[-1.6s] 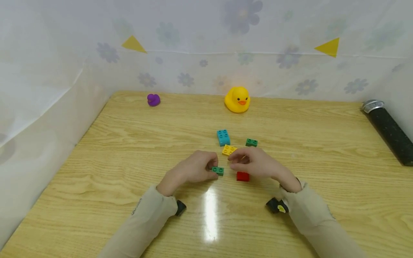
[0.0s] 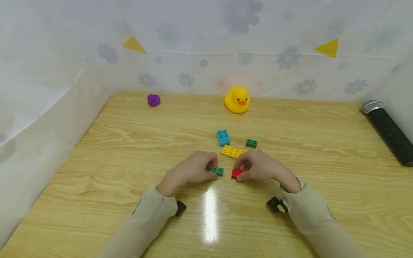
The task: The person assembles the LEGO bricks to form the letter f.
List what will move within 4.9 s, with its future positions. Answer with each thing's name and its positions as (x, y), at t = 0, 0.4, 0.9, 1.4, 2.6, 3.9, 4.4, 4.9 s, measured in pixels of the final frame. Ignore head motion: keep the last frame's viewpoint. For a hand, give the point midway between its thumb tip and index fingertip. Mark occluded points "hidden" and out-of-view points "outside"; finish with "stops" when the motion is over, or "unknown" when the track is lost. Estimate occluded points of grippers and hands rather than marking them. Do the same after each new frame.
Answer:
small red LEGO brick: (237, 173) (237, 173) (236, 172) (237, 170) (235, 164) (233, 157) (232, 157) (225, 162)
right hand: (238, 175) (238, 173) (237, 171) (238, 169) (238, 164) (235, 156) (234, 157) (229, 163)

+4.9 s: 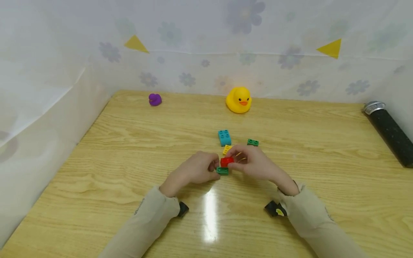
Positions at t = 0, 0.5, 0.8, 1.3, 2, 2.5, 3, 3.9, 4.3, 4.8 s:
right hand: (230, 163) (227, 167) (226, 168) (226, 169) (226, 171) (225, 171) (224, 172) (226, 171) (228, 171) (236, 157)

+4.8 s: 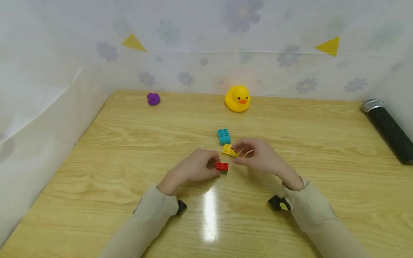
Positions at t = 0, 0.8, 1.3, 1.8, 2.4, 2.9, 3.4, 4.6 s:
right hand: (235, 156) (241, 149) (240, 151) (240, 154) (239, 158) (239, 159) (239, 158) (239, 153)

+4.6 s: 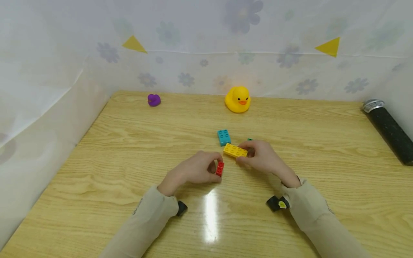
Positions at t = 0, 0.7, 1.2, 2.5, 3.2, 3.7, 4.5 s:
long yellow LEGO brick: (236, 151) (234, 143) (230, 146) (223, 157) stops
left hand: (223, 173) (223, 170) (220, 166) (221, 163) stops
right hand: (239, 154) (238, 146) (235, 149) (229, 158) stops

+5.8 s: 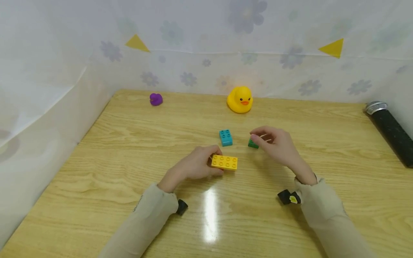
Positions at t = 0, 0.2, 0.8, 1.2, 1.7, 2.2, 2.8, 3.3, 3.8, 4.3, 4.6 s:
small dark green LEGO brick: (253, 144) (253, 144) (254, 143) (253, 144) (252, 149) (250, 151) (251, 150) (248, 139) (240, 143) (230, 153) (227, 156)
right hand: (252, 136) (255, 135) (258, 140) (255, 146) (252, 150) (251, 153) (251, 151) (247, 141) (240, 146) (230, 155) (226, 159)

